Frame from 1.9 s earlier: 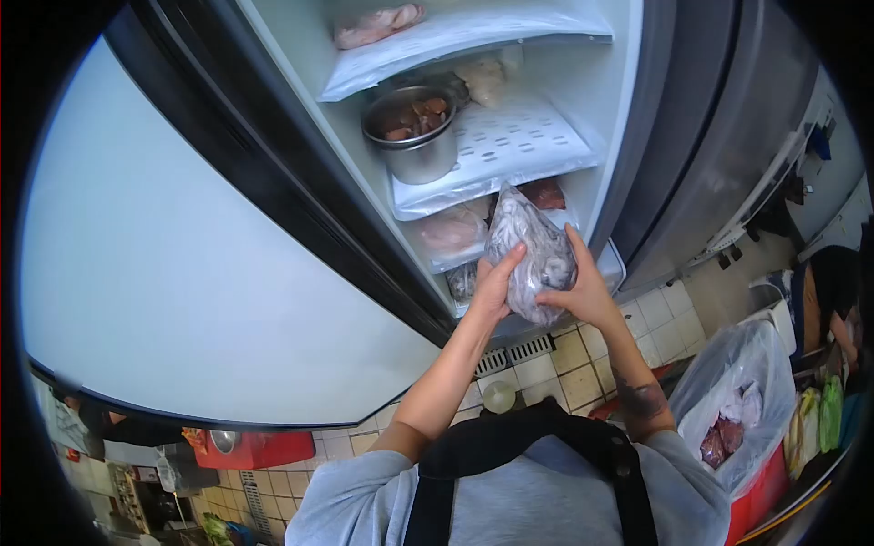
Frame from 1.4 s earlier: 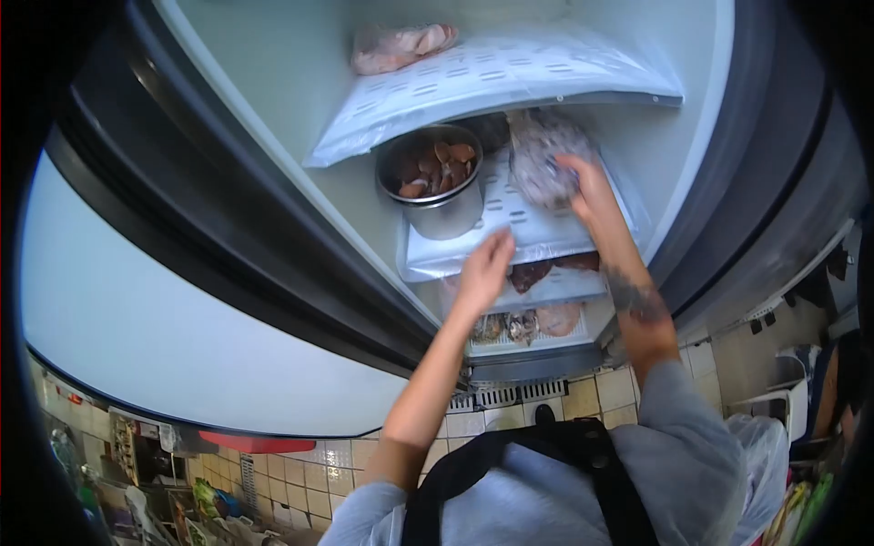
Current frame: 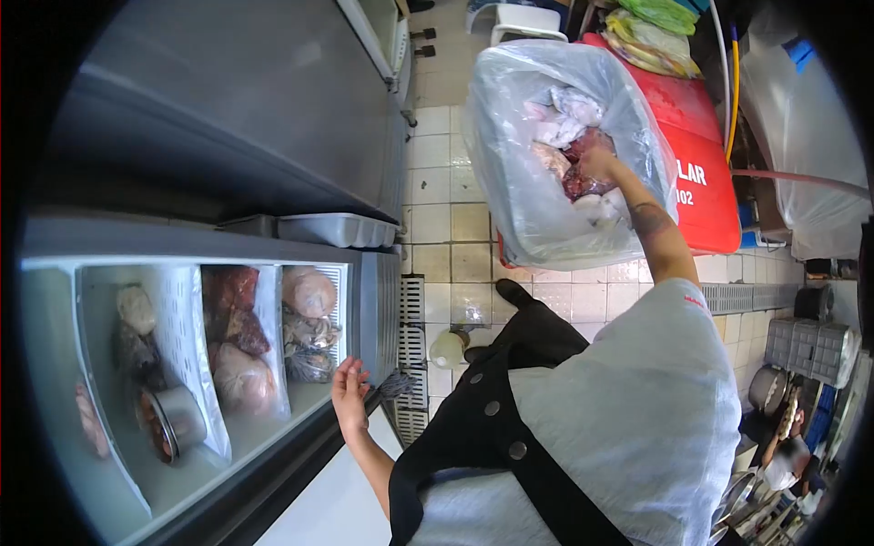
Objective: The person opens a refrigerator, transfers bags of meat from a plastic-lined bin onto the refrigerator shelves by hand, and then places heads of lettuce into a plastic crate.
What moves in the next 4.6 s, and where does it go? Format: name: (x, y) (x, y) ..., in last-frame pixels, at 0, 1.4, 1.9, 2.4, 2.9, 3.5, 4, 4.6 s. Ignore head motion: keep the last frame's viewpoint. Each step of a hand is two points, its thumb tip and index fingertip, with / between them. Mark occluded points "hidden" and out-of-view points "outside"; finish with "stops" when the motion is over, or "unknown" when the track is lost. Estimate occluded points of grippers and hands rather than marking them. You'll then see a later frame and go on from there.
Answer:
white knotted bag of meat: (598, 207) (415, 266) (225, 371) (148, 277) (128, 301) (139, 284) stops
white bag of meat: hidden hidden hidden hidden hidden (614, 216) (599, 220) (478, 179)
left hand: (351, 367)/(351, 358) (346, 305)/(378, 266) (200, 403)/(190, 377) (177, 396)/(178, 378) (228, 412)/(224, 392) (348, 398)/(349, 385) (434, 288)/(428, 279) (459, 230)/(490, 219)
right hand: (583, 175)/(587, 168) (444, 312)/(429, 313) (226, 415)/(183, 365) (134, 295)/(128, 285) (134, 330)/(121, 318) (593, 194)/(597, 189) (610, 221)/(605, 211) (503, 202)/(496, 186)

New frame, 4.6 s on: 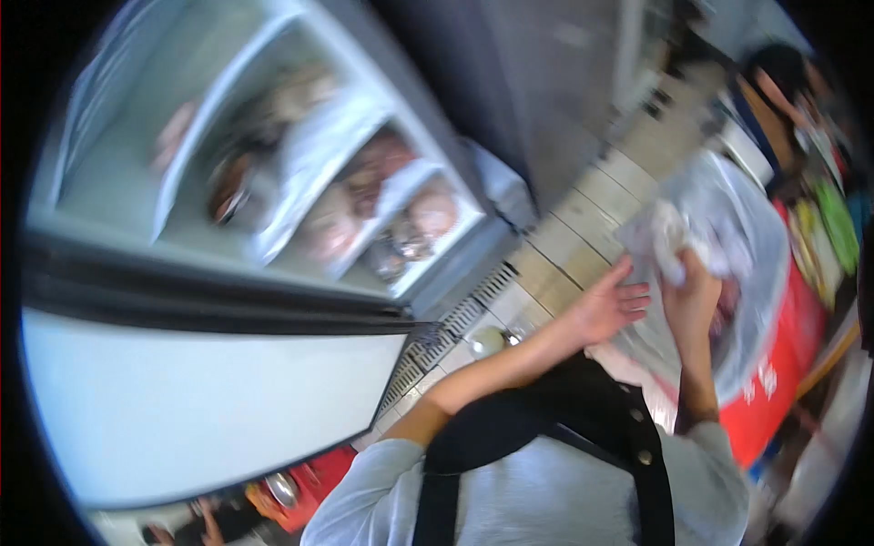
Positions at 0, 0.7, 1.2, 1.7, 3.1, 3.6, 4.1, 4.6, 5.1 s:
white bag of meat: (669, 239) (287, 189) (283, 105) hidden hidden hidden (234, 111) hidden hidden
white bag of meat: hidden hidden hidden hidden (735, 242) (709, 210) (380, 227) (302, 63) (306, 68)
left hand: (621, 261)/(639, 273) (303, 181)/(296, 157) (304, 190)/(294, 178) (323, 203)/(315, 187) (550, 302)/(546, 293) (598, 294)/(602, 275) (382, 243)/(393, 224) (285, 55)/(283, 51) (292, 58)/(285, 57)
right hand: (667, 268)/(673, 254) (321, 196)/(325, 141) (269, 85)/(271, 65) (248, 92)/(246, 66) (740, 242)/(740, 240) (709, 228)/(706, 205) (452, 246)/(429, 220) (472, 163)/(463, 154) (540, 178)/(535, 167)

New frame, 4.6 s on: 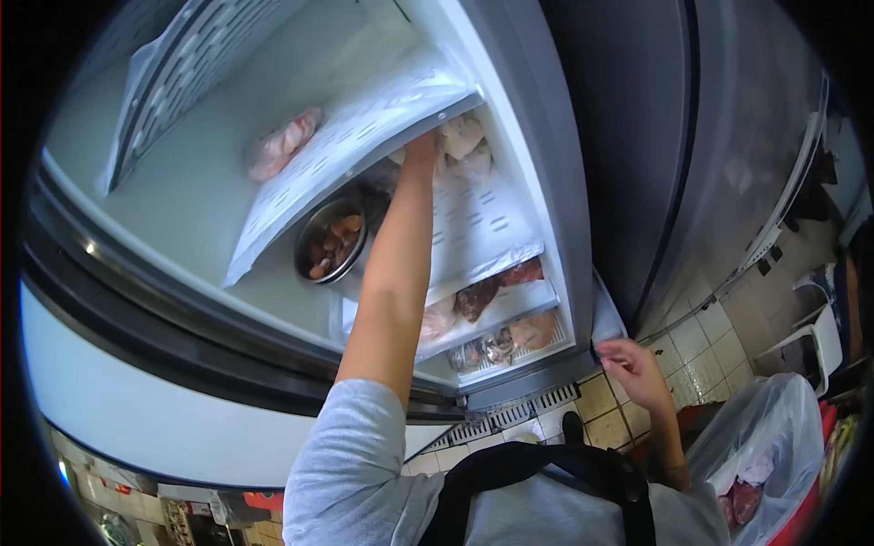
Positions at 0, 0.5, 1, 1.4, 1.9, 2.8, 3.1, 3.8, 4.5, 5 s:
white bag of meat: (755, 465) (755, 465) (755, 465) (754, 456) (717, 445) (526, 372) (412, 200) (416, 157) stops
left hand: (441, 112)/(439, 103) (447, 112)/(437, 106) (471, 297)/(452, 258) (502, 421)/(513, 385) (598, 481)/(609, 462) (499, 385)/(519, 365) (398, 209)/(399, 196) (407, 103)/(390, 100) (477, 349)/(476, 320) (586, 451)/(600, 429)
right hand: (605, 366)/(601, 348) (657, 404)/(658, 387) (724, 520)/(732, 512) (742, 482)/(762, 453) (780, 459)/(784, 455) (571, 478)/(580, 426) (665, 413)/(668, 388) (736, 396)/(737, 387) (724, 509)/(732, 502) (698, 464)/(711, 462)

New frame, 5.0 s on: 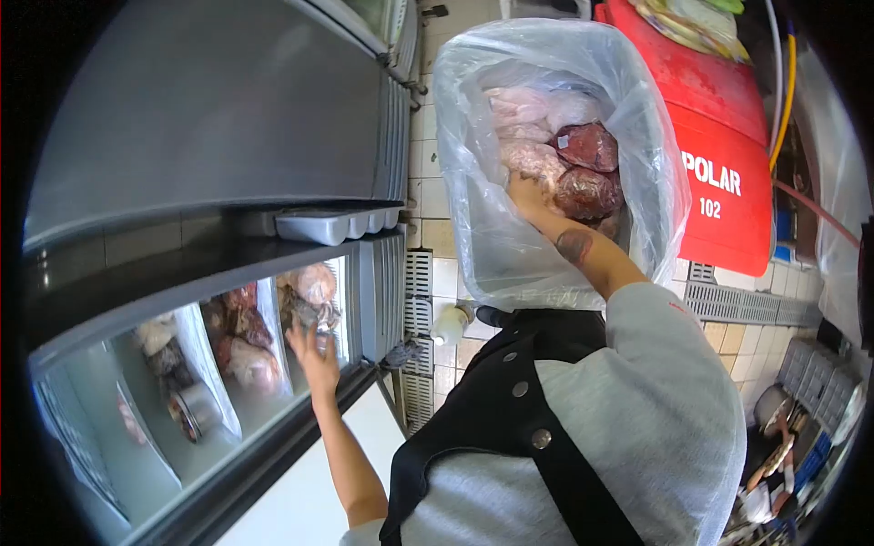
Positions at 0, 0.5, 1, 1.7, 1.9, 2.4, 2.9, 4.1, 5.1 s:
gray mottled bag of seafood: (519, 195) (560, 174) (279, 371) (166, 369) (165, 368) stops
large bag of red meat: (586, 194) (586, 194) (586, 194) (586, 194) (586, 194) (586, 194) (586, 194) (587, 203) (293, 385)
left hand: (329, 341)/(314, 323) (396, 339)/(385, 315) (268, 410)/(251, 383) (258, 414)/(255, 407) (281, 418)/(279, 414) (298, 425)/(294, 420) (353, 407)/(348, 396) (493, 275)/(486, 255) (315, 382)/(302, 365)
right hand: (506, 190)/(521, 173) (583, 177)/(568, 146) (292, 387)/(271, 349) (139, 357)/(142, 360) (140, 364)/(143, 364) (153, 381)/(147, 372) (312, 280)/(308, 268) (579, 188)/(563, 172) (277, 382)/(269, 361)

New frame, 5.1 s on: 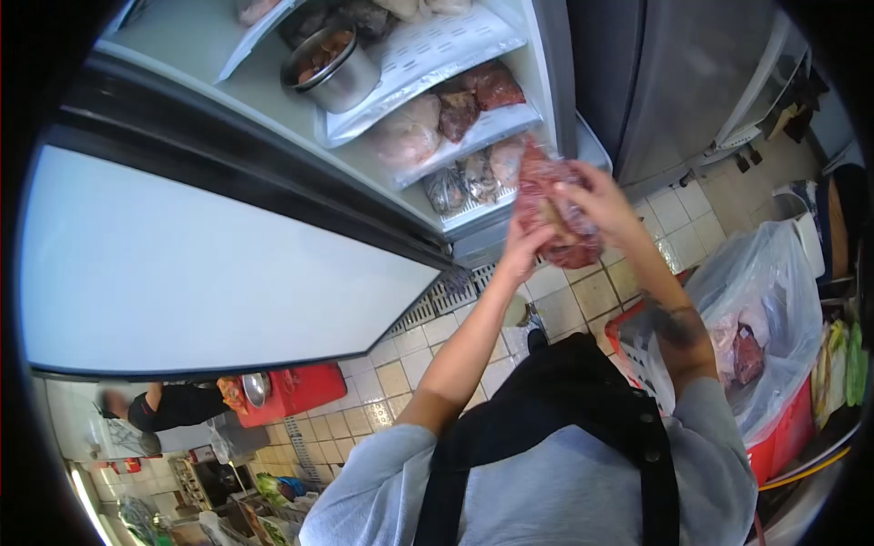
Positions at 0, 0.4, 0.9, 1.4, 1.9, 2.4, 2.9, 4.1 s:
large bag of red meat: (554, 207) (442, 189) (460, 112) (486, 85) (500, 88) (514, 92) stops
bag of red meat with white label: (747, 355) (747, 355) (747, 355) (747, 355) (747, 355) (752, 348) (735, 342) (464, 127)
left hand: (551, 231)/(541, 203) (417, 198)/(437, 186) (436, 123)/(453, 116) (503, 63)/(486, 61) (509, 89)/(493, 73) (493, 231)/(488, 199) (532, 300)/(527, 273) (466, 123)/(473, 118)
right hand: (559, 186)/(558, 163) (484, 104)/(477, 77) (499, 102)/(498, 96) (564, 175)/(556, 144) (645, 248)/(650, 218) (748, 352)/(759, 342) (748, 338)/(748, 341) (562, 196)/(553, 167)

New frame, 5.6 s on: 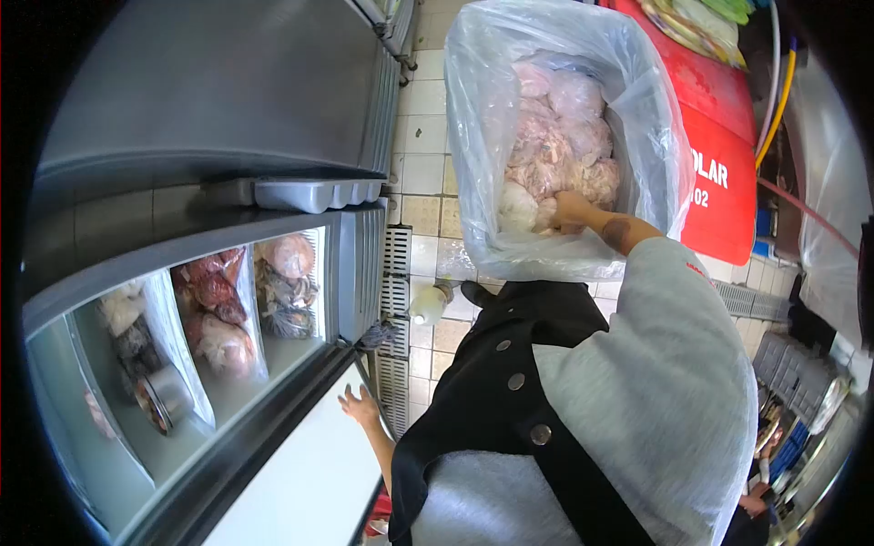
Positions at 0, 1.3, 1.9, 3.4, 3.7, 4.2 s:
bag of pale pink chicken: (557, 214) (242, 387) (91, 407) (77, 361) stops
left hand: (363, 386)/(347, 385) (257, 443)/(215, 419) (95, 465)/(90, 450) (113, 437)/(118, 431) (111, 426)/(106, 422) (185, 394)/(171, 396)
right hand: (553, 226)/(559, 209) (244, 418)/(222, 391) (81, 444)/(85, 442) (76, 431)/(72, 404) (144, 447)/(122, 424) (542, 172)/(565, 159)

